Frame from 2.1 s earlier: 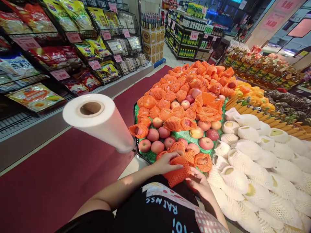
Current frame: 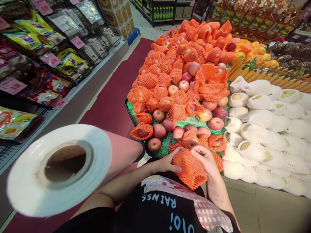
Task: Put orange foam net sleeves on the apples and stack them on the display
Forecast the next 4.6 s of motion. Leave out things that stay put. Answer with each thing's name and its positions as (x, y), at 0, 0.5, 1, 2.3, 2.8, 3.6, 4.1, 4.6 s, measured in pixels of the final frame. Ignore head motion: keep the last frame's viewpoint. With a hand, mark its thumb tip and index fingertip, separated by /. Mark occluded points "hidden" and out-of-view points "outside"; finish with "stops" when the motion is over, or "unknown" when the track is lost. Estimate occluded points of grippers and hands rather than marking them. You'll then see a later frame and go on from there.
orange foam net sleeve: (190, 168) (182, 166) (183, 162) (169, 141) (170, 141) (168, 143) stops
red apple: (185, 164) (180, 162) (182, 162) (169, 141) (171, 141) (168, 143) stops
red apple: (155, 145) (155, 145) (155, 145) hidden hidden (155, 149) (165, 160) (203, 146)
left hand: (183, 175)/(189, 153) (181, 169)/(181, 149) (179, 157)/(181, 152) (176, 145)/(162, 137) (166, 145)/(161, 138) (157, 153)/(157, 143) (167, 165)/(164, 155) (207, 157)/(204, 138)
right hand: (190, 151)/(190, 152) (186, 176)/(187, 150) (180, 175)/(182, 149) (237, 176)/(210, 172) (233, 179)/(208, 174) (196, 173)/(177, 167) (203, 170)/(185, 163) (232, 151)/(220, 146)

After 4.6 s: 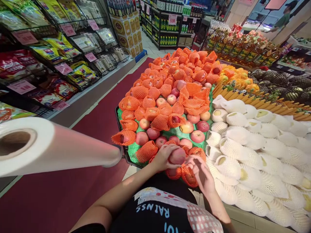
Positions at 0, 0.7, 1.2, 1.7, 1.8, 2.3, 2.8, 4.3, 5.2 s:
red apple: (177, 156) (184, 162) (191, 171) (192, 177) (193, 178) (194, 185) (192, 176) (181, 181) (138, 169)
orange foam net sleeve: (197, 109) (196, 106) (219, 140) (205, 191) (201, 195) (190, 187) (188, 174) (183, 172) (144, 165)
left hand: (181, 168)/(180, 148) (185, 176)/(191, 167) (187, 178)/(193, 167) (191, 178)/(195, 170) (195, 190)/(197, 184) (190, 181)/(189, 177) (180, 165)/(183, 162) (180, 196)/(179, 164) (141, 178)/(138, 170)
right hand: (198, 162)/(190, 157) (197, 108)/(200, 111) (226, 141)/(228, 145) (202, 182)/(199, 180) (200, 182)/(197, 182) (201, 182)/(196, 184) (196, 166)/(193, 170) (191, 170)/(185, 169) (146, 144)/(144, 139)

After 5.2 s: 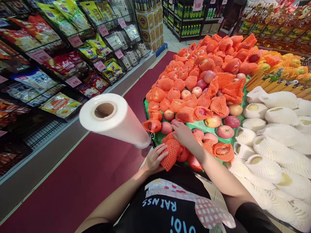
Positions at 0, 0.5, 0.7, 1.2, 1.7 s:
red apple: (170, 152) (163, 140) (162, 128) (167, 123) (167, 122)
orange foam net sleeve: (171, 152) (163, 140) (162, 128) (168, 123) (167, 122)
red apple: (167, 128) (167, 123) (189, 121) (207, 128) (206, 128)
left hand: (168, 163)/(168, 154) (164, 148)/(160, 141) (167, 137)/(163, 127) (173, 127)/(165, 117) (174, 127)/(160, 117)
right hand: (173, 133)/(170, 128) (169, 126)/(169, 119) (183, 127)/(192, 115) (202, 131)/(208, 122) (201, 132)/(212, 120)

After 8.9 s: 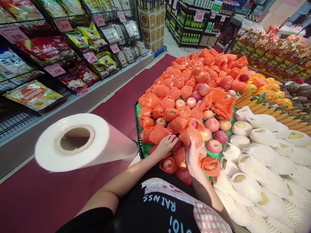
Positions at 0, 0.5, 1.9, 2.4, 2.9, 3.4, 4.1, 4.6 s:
red apple: hidden (178, 140) (176, 127) stops
orange foam net sleeve: hidden (178, 140) (176, 127) stops
red apple: (175, 145) (165, 154) (202, 164) (200, 165) (191, 161) hidden hidden hidden
orange foam net sleeve: (225, 108) (225, 108) (225, 108) (225, 109) (203, 168) (199, 197) (225, 205) (236, 216)
left hand: (173, 149)/(178, 140) (167, 162)/(163, 149) (201, 175)/(207, 158) (201, 178)/(208, 159) (199, 163)/(199, 156) (200, 190)/(207, 192) (232, 207)/(230, 200) (233, 209)/(236, 205)

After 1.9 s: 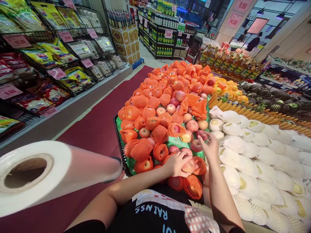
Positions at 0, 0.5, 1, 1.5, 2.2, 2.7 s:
red apple: (189, 165) (187, 166) (176, 165) hidden hidden hidden
orange foam net sleeve: (199, 110) (198, 110) (186, 168) (186, 198) (211, 198) (222, 206)
left hand: (189, 176)/(192, 158) (189, 179)/(193, 159) (182, 164)/(182, 158) (185, 191)/(192, 191) (216, 198)/(214, 193) (219, 200)/(220, 195)
right hand: (199, 136)/(202, 133) (203, 109)/(204, 110) (195, 177)/(198, 178) (197, 190)/(189, 179) (214, 198)/(214, 186) (221, 194)/(224, 192)

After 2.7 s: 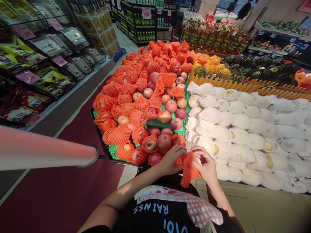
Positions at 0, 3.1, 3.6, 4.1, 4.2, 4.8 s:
red apple: hidden (162, 146) (184, 149) (189, 139) (188, 129) (173, 119)
orange foam net sleeve: (190, 168) (162, 146) (185, 150) (189, 139) (188, 128) (163, 112)
yellow-red apple: (165, 116) (165, 116) (165, 116) (163, 116) (161, 115) (151, 120)
right hand: (190, 159)/(192, 156) (173, 145)/(174, 133) (194, 153)/(186, 145) (186, 142)/(195, 128) (182, 135)/(194, 120) (163, 119)/(158, 110)

